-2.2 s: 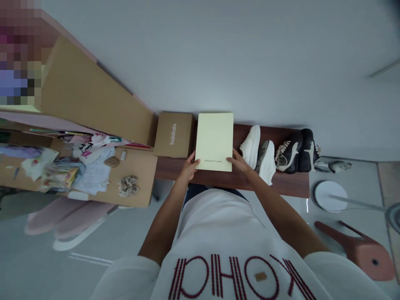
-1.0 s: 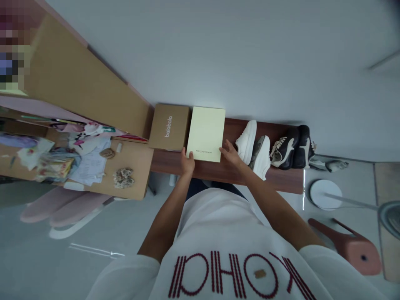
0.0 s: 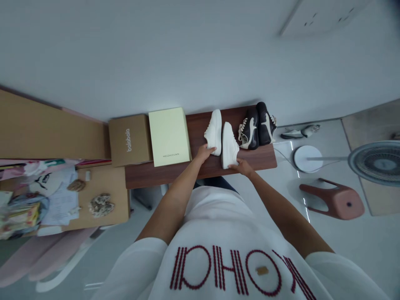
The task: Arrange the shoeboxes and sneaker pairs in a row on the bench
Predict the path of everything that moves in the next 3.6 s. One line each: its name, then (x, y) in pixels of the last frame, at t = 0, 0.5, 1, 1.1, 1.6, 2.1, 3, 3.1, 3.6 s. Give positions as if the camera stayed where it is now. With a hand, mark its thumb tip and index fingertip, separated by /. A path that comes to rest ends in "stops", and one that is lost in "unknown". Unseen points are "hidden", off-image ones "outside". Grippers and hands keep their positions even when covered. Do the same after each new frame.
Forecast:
white sneaker: (214, 133) (206, 133) (200, 133) stops
white sneaker: (229, 145) (225, 133) (220, 131) (218, 131) stops
black sneaker with cream laces: (249, 130) (249, 130) (249, 130) (249, 130) (249, 130) (249, 130) (246, 128) (245, 128) (238, 126)
left hand: (216, 149)/(213, 147) (214, 149)/(211, 149) (209, 149)/(211, 149) (208, 148)/(211, 148) (206, 146)/(209, 146) (208, 145)/(206, 140) (250, 148)/(247, 144) (251, 147)/(248, 143) (246, 142)/(246, 141)
right hand: (227, 167)/(229, 165) (224, 156)/(228, 155) (217, 150)/(218, 150) (216, 150)/(217, 149) (213, 149)/(213, 149) (215, 147)/(218, 146) (257, 141)/(262, 139) (257, 141)/(262, 141) (255, 142)/(256, 141)

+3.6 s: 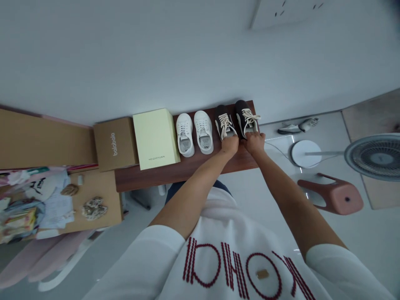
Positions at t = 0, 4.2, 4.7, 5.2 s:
white sneaker: (203, 132) (212, 144) stops
left hand: (234, 142)/(235, 141) (161, 165)/(154, 161) (141, 172)/(144, 164) (157, 166)/(151, 159)
right hand: (244, 141)/(245, 140) (213, 149)/(217, 141) (171, 152)/(172, 154) unknown

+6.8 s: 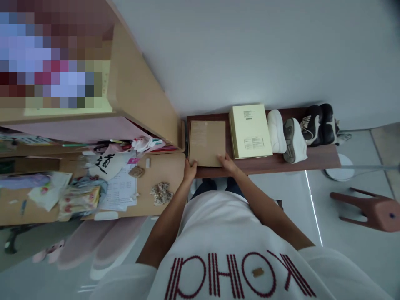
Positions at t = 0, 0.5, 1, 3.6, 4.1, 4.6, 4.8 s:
brown balabala shoebox: (207, 143) (207, 133) (207, 131) (199, 130) (208, 130) (202, 125) (202, 127)
left hand: (195, 159)/(189, 154) (195, 155)/(191, 148) (188, 153)/(186, 148) (195, 146)/(193, 136) (195, 146)/(196, 147) (189, 143)/(184, 140) (191, 144)/(184, 139)

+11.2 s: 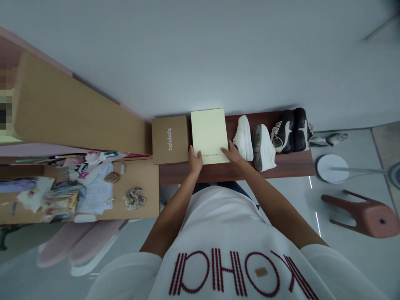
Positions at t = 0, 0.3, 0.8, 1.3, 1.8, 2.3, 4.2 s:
white sneaker: (244, 138) (244, 138) (244, 137) (243, 135) (242, 133) (237, 133) (237, 134)
white sneaker: (264, 148) (264, 148) (263, 147) (266, 144) (263, 135) (258, 132) (254, 133)
left hand: (201, 150)/(193, 143) (230, 151)/(225, 141) (249, 154)/(243, 152) unknown
right hand: (219, 148)/(223, 138) (261, 148)/(262, 144) (263, 167)/(265, 165) (262, 162)/(263, 161) (259, 153)/(262, 152) (254, 151)/(256, 150) (290, 145)/(295, 144)

